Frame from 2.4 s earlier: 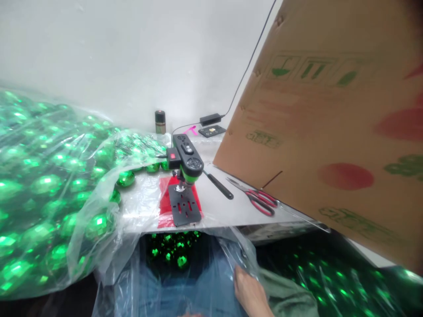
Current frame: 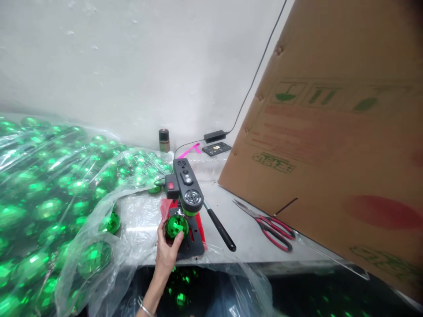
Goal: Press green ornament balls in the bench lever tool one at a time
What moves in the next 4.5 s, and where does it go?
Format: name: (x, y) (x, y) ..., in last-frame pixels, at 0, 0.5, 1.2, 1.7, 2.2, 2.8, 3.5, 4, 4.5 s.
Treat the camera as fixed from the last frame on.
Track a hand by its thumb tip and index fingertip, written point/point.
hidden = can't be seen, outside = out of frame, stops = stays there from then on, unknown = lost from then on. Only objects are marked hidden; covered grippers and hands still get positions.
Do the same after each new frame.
green faceted ornament ball: (176, 228) (188, 232) (189, 231) (191, 235) stops
black press lever handle: (223, 232) (223, 232) (223, 232) (221, 237) (221, 236) (222, 238) (222, 239) (222, 240) (215, 247)
left hand: (179, 230)/(166, 220) (191, 237)/(177, 220) (192, 239)/(178, 219) (194, 243)/(181, 222) stops

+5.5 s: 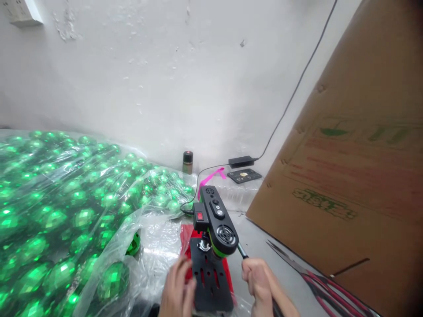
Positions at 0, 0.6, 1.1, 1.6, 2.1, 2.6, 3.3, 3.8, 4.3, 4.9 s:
green faceted ornament ball: (174, 209) (175, 215) (198, 267) (206, 268) (210, 272) stops
black press lever handle: hidden (266, 292) (270, 289) (269, 292) (271, 289) (271, 291) (264, 300) stops
left hand: (180, 260)/(182, 245) (181, 212)/(172, 207) (196, 265)/(186, 251) (208, 277)/(193, 250) (211, 284)/(199, 254) (213, 285)/(202, 253) stops

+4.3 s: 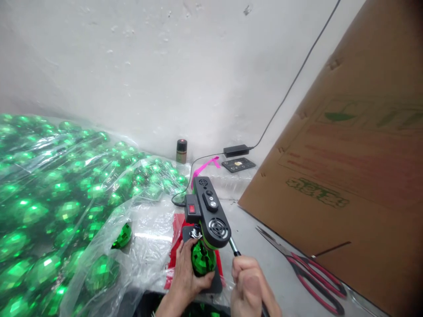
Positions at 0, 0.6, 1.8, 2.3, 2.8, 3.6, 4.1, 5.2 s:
green faceted ornament ball: (122, 236) (122, 236) (122, 236) (122, 237) (140, 235) (172, 253) hidden (192, 254)
black press lever handle: (252, 287) (253, 289) (257, 286) (255, 288) (255, 284) (257, 289) (262, 282) (262, 285)
right hand: (244, 269)/(234, 290) (243, 271)/(235, 291) (248, 258)/(234, 275) (247, 262)/(230, 275) (244, 258)/(233, 276) (246, 257)/(236, 280) (247, 249)/(238, 277) (247, 254)/(237, 280)

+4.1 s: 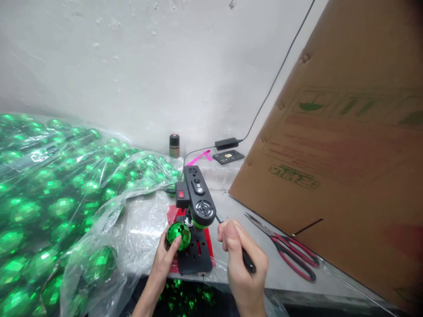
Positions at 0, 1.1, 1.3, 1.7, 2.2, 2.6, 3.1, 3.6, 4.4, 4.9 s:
green faceted ornament ball: hidden (184, 236) (177, 235) (189, 238) (191, 236) (181, 233) (191, 238) (197, 241) stops
black press lever handle: (239, 249) (240, 252) (240, 252) (241, 253) (241, 254) (240, 254) (240, 254) (241, 256) (237, 262) (236, 260)
right hand: (228, 224)/(221, 249) (228, 229)/(220, 251) (228, 228)/(220, 251) (228, 229)/(219, 250) (228, 231)/(220, 251) (228, 229)/(222, 251) (228, 230)/(222, 252) (228, 232)/(221, 251) (228, 244)/(218, 262) (230, 245)/(220, 264)

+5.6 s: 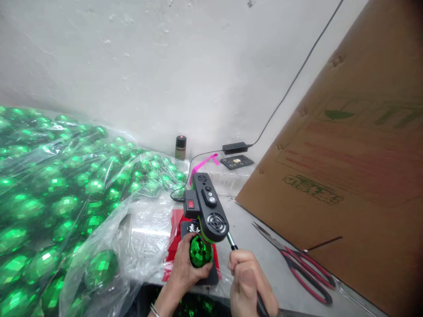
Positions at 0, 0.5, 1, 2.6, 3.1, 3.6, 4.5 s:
green faceted ornament ball: hidden hidden hidden (151, 188) (153, 188) (165, 216) (194, 248)
black press lever handle: (249, 282) (249, 283) (239, 284) hidden hidden (249, 277) (255, 280)
left hand: (205, 264)/(194, 234) (205, 264)/(195, 234) (206, 264)/(195, 233) (151, 172)/(147, 165) (164, 192)/(155, 180) (158, 210)/(165, 208) (197, 256)/(183, 233)
right hand: (241, 264)/(231, 282) (242, 262)/(231, 282) (239, 274)/(224, 289) unknown

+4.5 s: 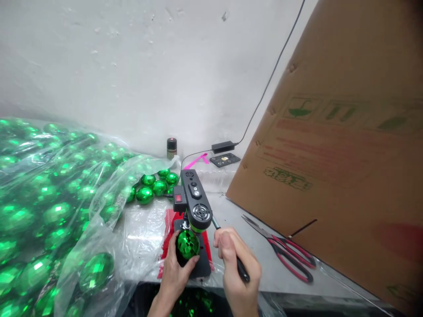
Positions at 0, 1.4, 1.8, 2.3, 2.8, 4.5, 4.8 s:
green faceted ornament ball: (145, 195) (145, 195) (145, 195) (145, 195) (145, 195) (144, 199) (139, 212)
left hand: (191, 252)/(177, 232) (195, 257)/(184, 234) (196, 256)/(185, 233) (196, 256)/(184, 233) (196, 256)/(185, 233) (160, 197)/(146, 193) (150, 204)/(147, 205)
right hand: (223, 234)/(216, 256) (225, 245)/(217, 268) stops

